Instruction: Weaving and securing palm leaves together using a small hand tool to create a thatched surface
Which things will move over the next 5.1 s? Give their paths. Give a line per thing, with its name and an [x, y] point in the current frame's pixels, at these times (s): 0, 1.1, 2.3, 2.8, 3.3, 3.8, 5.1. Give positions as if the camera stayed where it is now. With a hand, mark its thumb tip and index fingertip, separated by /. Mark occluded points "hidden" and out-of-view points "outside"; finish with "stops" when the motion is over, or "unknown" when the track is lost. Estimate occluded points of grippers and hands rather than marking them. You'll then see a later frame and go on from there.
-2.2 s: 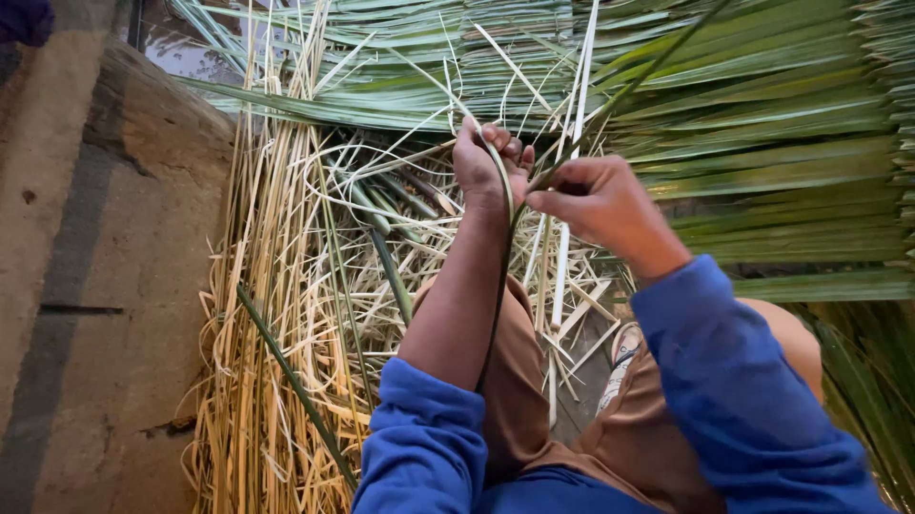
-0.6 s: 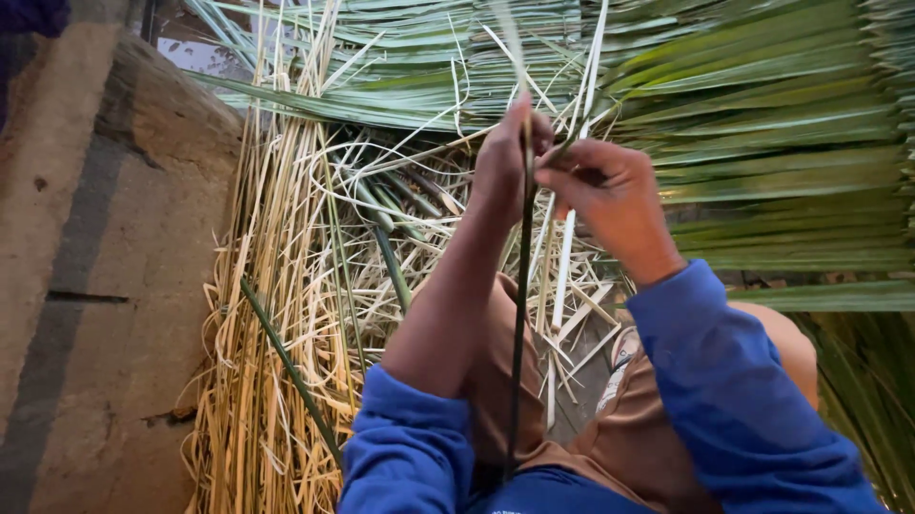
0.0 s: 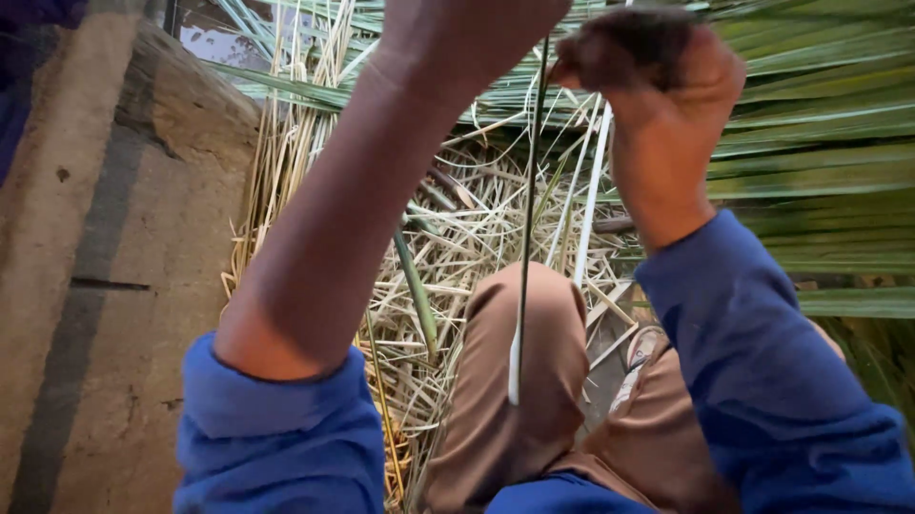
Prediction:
green palm stem strip: [539, 114] [493, 164] [494, 170] [496, 174] [494, 190] [490, 197] [487, 223]
left hand: [556, 1]/[556, 60] [465, 109]/[483, 124] [474, 101]/[499, 133] [484, 133]/[504, 153] [467, 146]/[486, 160] [462, 142]/[475, 155] [465, 168]/[476, 181]
right hand: [597, 51]/[606, 29] [520, 153]/[520, 142] [520, 171]/[517, 164] [531, 169]/[528, 160] [534, 210]/[537, 210] [547, 232]/[548, 200] [577, 209]/[575, 219]

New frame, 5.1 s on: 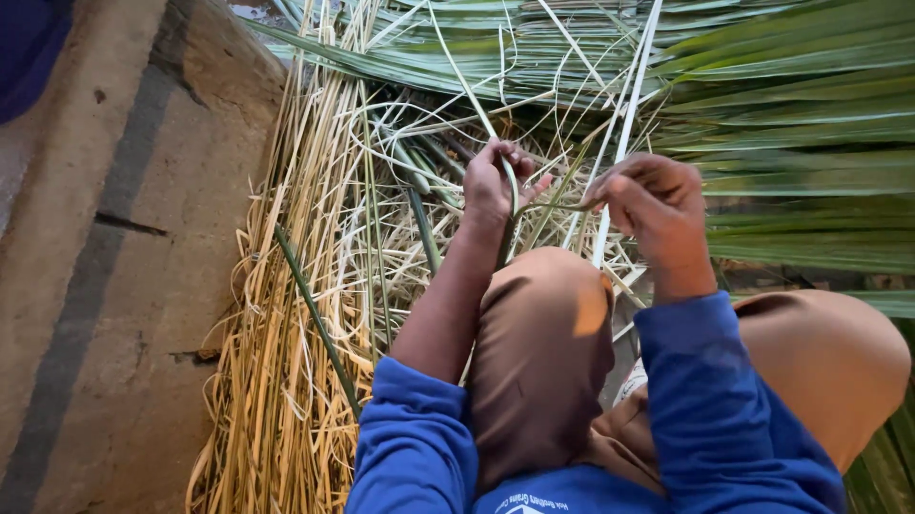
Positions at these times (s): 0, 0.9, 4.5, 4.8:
left hand: [490, 137]/[501, 150] [484, 162]/[501, 177] [480, 271]/[485, 278] [506, 267]/[508, 268]
right hand: [615, 179]/[610, 190] [535, 183]/[532, 192] outside [797, 173]/[805, 177]

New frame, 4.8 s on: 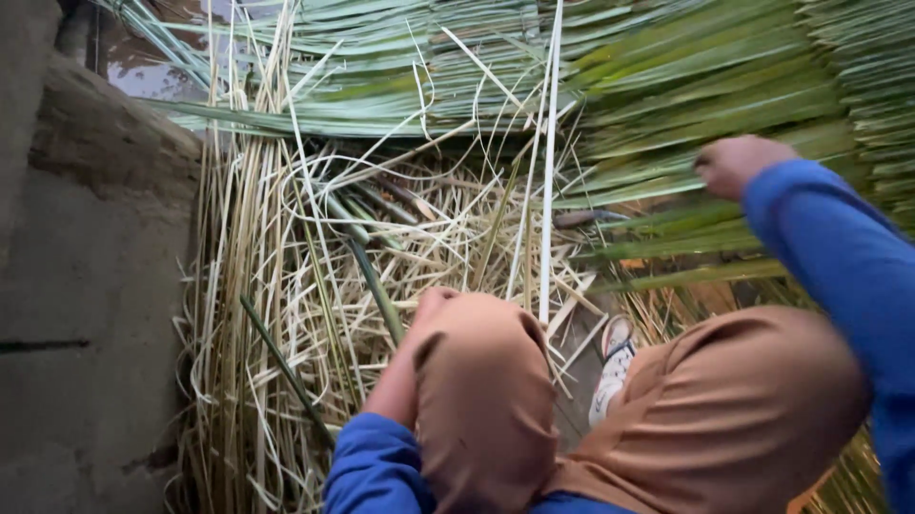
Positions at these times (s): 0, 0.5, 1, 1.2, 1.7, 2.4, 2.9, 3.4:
small knife with dark handle: [586, 218] [586, 218] [585, 208] [580, 217] [599, 177] [465, 271] [456, 283] [486, 244]
long pale palm strip: [532, 164] [532, 164] [540, 144] [539, 141] [538, 120] [470, 109] [470, 125] [469, 189]
left hand: [462, 301]/[465, 302] [513, 286]/[511, 287] [518, 290]/[506, 288] [506, 292]/[505, 289] [485, 257]/[495, 259] [443, 273]/[448, 278] [431, 303]/[436, 303] [424, 356]/[431, 364]
right hand: [703, 171]/[712, 172] [575, 208]/[587, 215] [576, 199]/[577, 224] [581, 201]/[582, 218] [580, 183]/[576, 191] [462, 266]/[446, 254] [448, 279]/[439, 273] [468, 229]/[464, 226]

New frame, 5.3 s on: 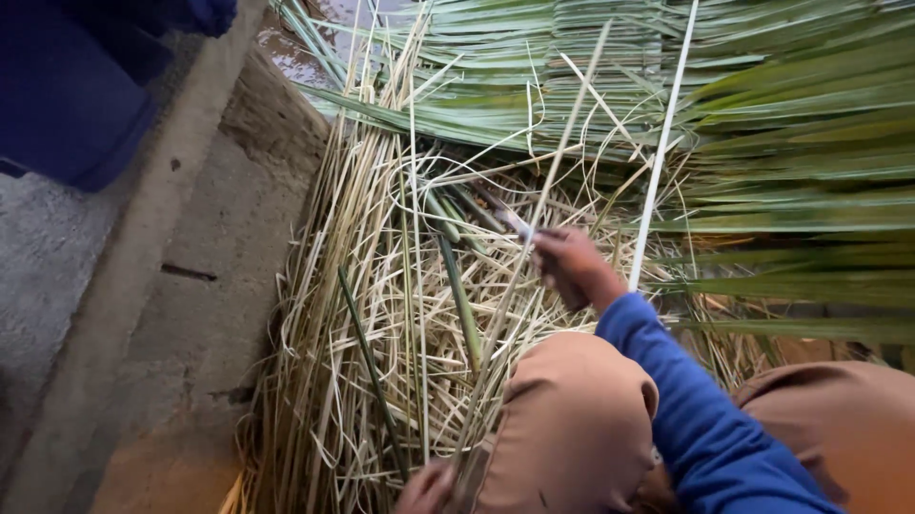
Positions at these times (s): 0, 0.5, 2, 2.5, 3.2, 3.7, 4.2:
small knife with dark handle: [535, 240] [519, 278] [579, 235] [589, 213] [523, 264] [534, 275] [612, 219]
long pale palm strip: [532, 236] [507, 260] [521, 304] [511, 312] [490, 328] [508, 312] [489, 320]
left hand: [456, 459]/[466, 460] [454, 415]/[463, 425] [444, 484]/[453, 492] unknown
right hand: [537, 241]/[530, 239] [515, 267]/[509, 271] [568, 225]/[562, 224] [581, 200]/[578, 197] [521, 264]/[516, 256] [532, 270]/[524, 262] [603, 193]/[602, 192]

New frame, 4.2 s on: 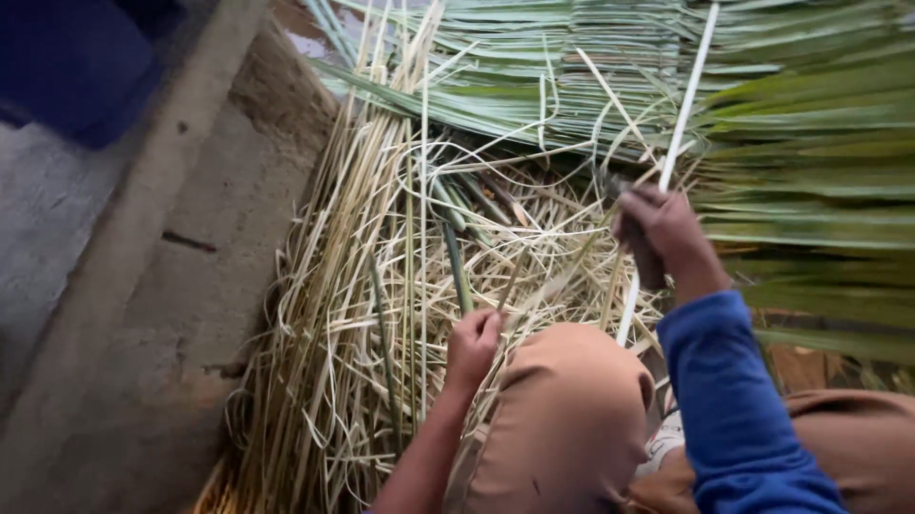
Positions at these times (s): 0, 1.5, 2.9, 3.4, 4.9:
small knife with dark handle: [631, 221] [610, 265] [582, 258] [572, 279] [550, 290]
long pale palm strip: [497, 314] [509, 302] [533, 302] [536, 277] [527, 288]
left hand: [500, 320]/[506, 320] [515, 303]/[520, 281] [530, 289]/[544, 288] [536, 278]/[541, 271] [522, 284]/[527, 284]
right hand: [623, 195]/[622, 193] [579, 249]/[589, 258] [578, 225]/[568, 240] [564, 260]/[551, 252] [545, 286]/[530, 269]

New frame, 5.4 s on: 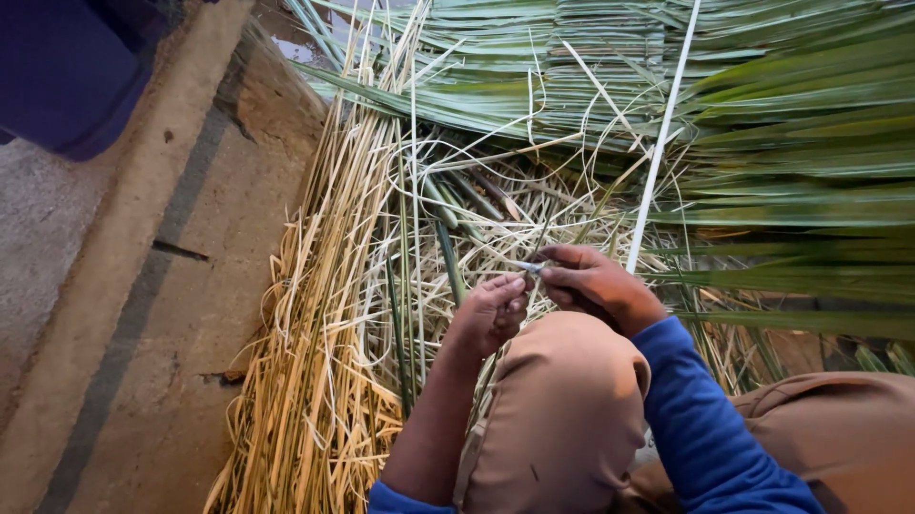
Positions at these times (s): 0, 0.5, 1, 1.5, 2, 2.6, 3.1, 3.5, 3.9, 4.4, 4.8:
small knife with dark handle: [549, 276] [623, 234] [551, 273] [546, 281] [593, 250] [546, 277] [561, 263] [588, 264] [648, 220] [533, 293] [530, 270]
long pale palm strip: [522, 283] [514, 314] [502, 281] [521, 287] [528, 303] [526, 279] [528, 291] [529, 297] [501, 313] [504, 293] [486, 265]
left hand: [518, 279]/[522, 284] [510, 302]/[512, 296] [503, 278]/[507, 271] [517, 278]/[521, 282] [525, 296]/[528, 301] [526, 277]/[531, 276] [529, 285]/[533, 287] [527, 303]/[531, 303] [504, 314]/[508, 316] [508, 284]/[503, 279] [485, 260]/[480, 256]
right hand: [546, 273]/[534, 261] [616, 210]/[605, 190] [549, 267]/[526, 254] [542, 273]/[523, 263] [587, 226]/[575, 206] [543, 267]/[535, 268] [551, 256]/[550, 257] [566, 238]/[565, 237] [623, 194]/[625, 201] [528, 295]/[533, 256] [536, 274]/[536, 279]

